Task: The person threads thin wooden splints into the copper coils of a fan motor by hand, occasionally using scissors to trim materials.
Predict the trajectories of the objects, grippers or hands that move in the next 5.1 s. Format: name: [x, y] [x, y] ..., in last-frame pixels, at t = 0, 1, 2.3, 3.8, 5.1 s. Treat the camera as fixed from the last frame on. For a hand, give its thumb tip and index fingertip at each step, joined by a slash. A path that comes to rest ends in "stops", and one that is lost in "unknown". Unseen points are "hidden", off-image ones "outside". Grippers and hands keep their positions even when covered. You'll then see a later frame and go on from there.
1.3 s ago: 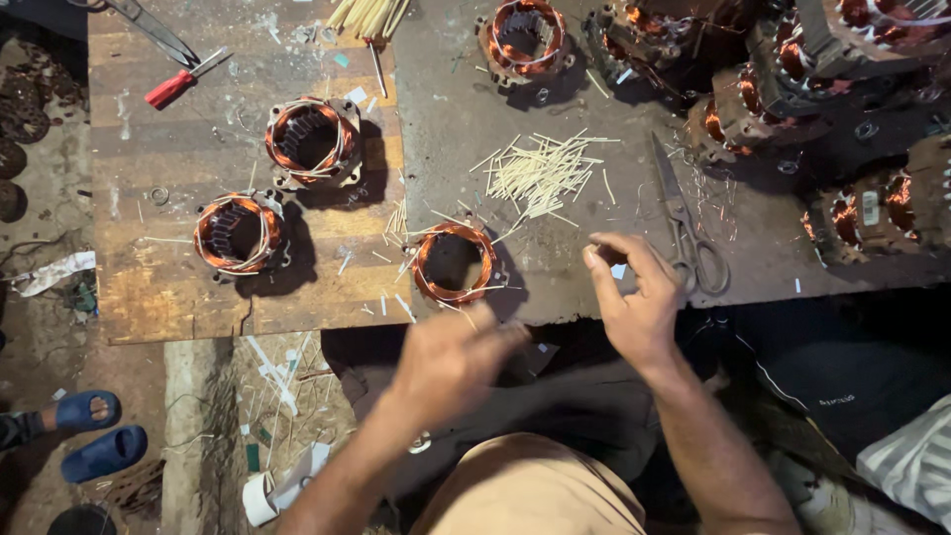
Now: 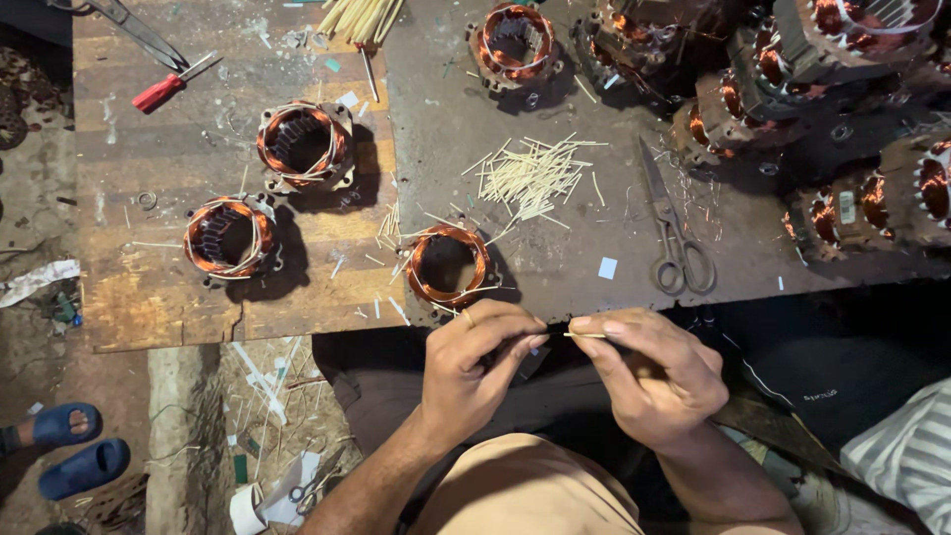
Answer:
thin pale wooden splint: [584, 336] [555, 330] hidden hidden hidden
left hand: [538, 338]/[538, 324] [535, 336]/[535, 319] [486, 318]/[493, 300] [487, 324]/[486, 318] [489, 325]/[477, 312]
right hand: [589, 336]/[617, 319] [566, 331]/[583, 317] [520, 356]/[514, 352] [503, 334]/[496, 313] [681, 194]/[712, 184]

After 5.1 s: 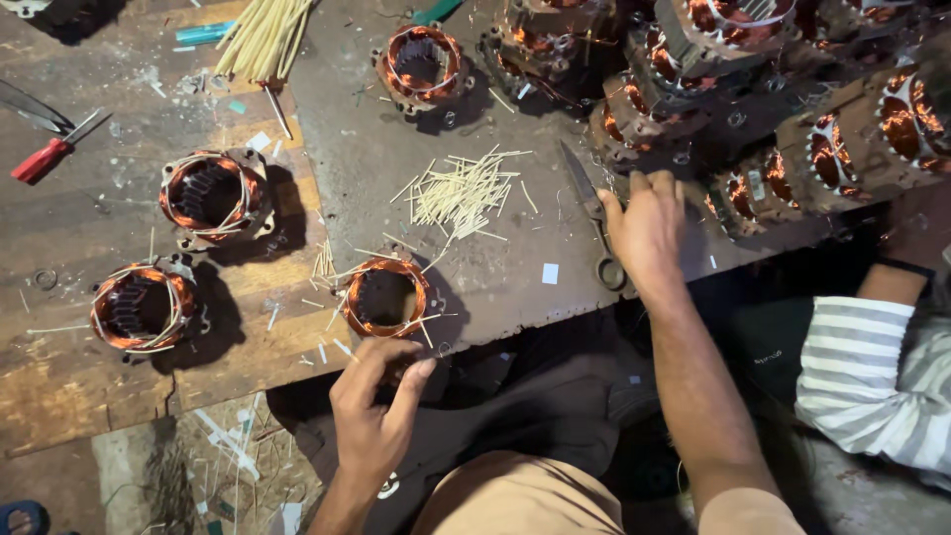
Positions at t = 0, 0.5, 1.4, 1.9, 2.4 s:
left hand: [429, 360]/[415, 349] [402, 362]/[391, 349] [336, 365]/[332, 358] [320, 372]/[311, 351] [345, 369]/[332, 337]
right hand: [605, 191]/[632, 177] [608, 183]/[608, 168] [242, 87]/[235, 73] [460, 256]/[453, 250] [457, 324]/[446, 306]

